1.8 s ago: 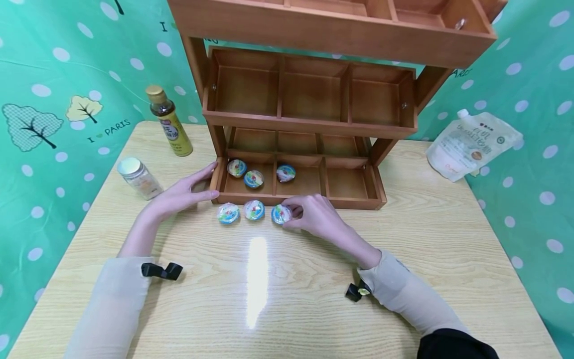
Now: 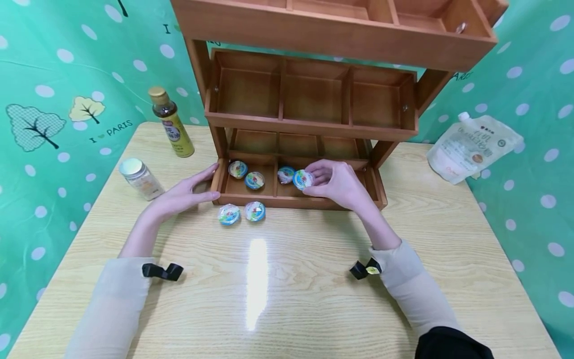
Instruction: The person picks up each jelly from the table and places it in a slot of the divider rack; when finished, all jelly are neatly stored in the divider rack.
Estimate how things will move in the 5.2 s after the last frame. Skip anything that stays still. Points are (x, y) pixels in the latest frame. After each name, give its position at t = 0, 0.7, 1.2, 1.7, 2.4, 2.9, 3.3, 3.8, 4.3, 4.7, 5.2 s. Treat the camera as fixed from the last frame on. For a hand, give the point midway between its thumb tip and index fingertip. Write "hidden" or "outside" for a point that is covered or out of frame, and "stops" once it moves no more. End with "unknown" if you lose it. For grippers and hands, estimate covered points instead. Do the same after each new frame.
right hand: (301, 183) (303, 182) (304, 182) (302, 184) (302, 185) (303, 184) (304, 172) (284, 174) (260, 199) (257, 210) (249, 212)

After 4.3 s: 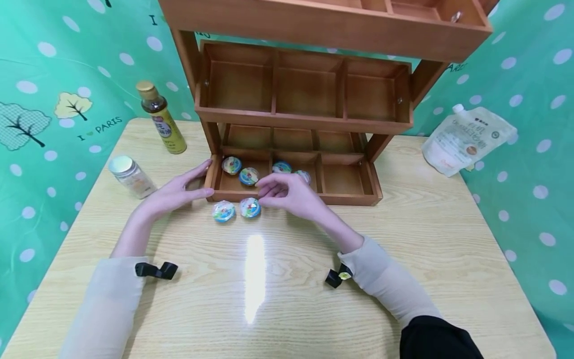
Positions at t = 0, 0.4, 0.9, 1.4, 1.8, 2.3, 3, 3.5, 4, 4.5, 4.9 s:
small blue jelly cup: (249, 207) (249, 207) (250, 208) (248, 209) (248, 211) (248, 212) (258, 215) (274, 203) (294, 191) (312, 175) (324, 166)
right hand: (255, 196) (251, 207) (243, 209) (238, 211) (238, 214) (240, 214) (251, 219) (268, 208) (289, 195) (307, 176) (319, 168)

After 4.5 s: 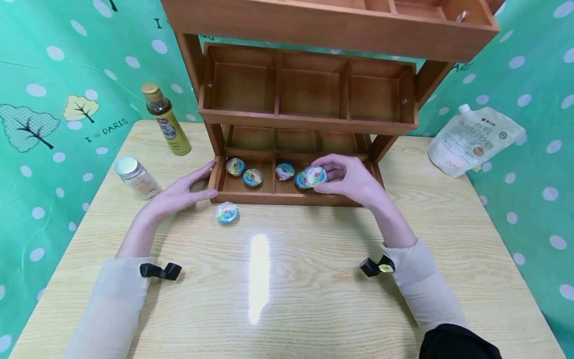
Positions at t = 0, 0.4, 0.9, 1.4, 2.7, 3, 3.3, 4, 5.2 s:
small blue jelly cup: (315, 177) (327, 167) (336, 162) (339, 162) (334, 171) stops
right hand: (310, 177) (322, 169) (332, 163) (334, 164) (330, 170) (334, 166) (336, 157) (278, 163) (228, 209)

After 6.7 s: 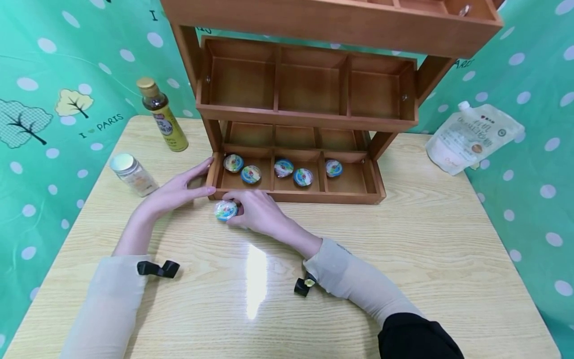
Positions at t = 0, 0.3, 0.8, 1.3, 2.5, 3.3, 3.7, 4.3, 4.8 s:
small blue jelly cup: (226, 209) (227, 212) (241, 214) (278, 201) (357, 169) (356, 176) (354, 178) (348, 183) (350, 181)
right hand: (219, 212) (220, 214) (236, 218) (274, 205) (354, 170) (354, 178) (353, 180) (353, 181) (356, 178)

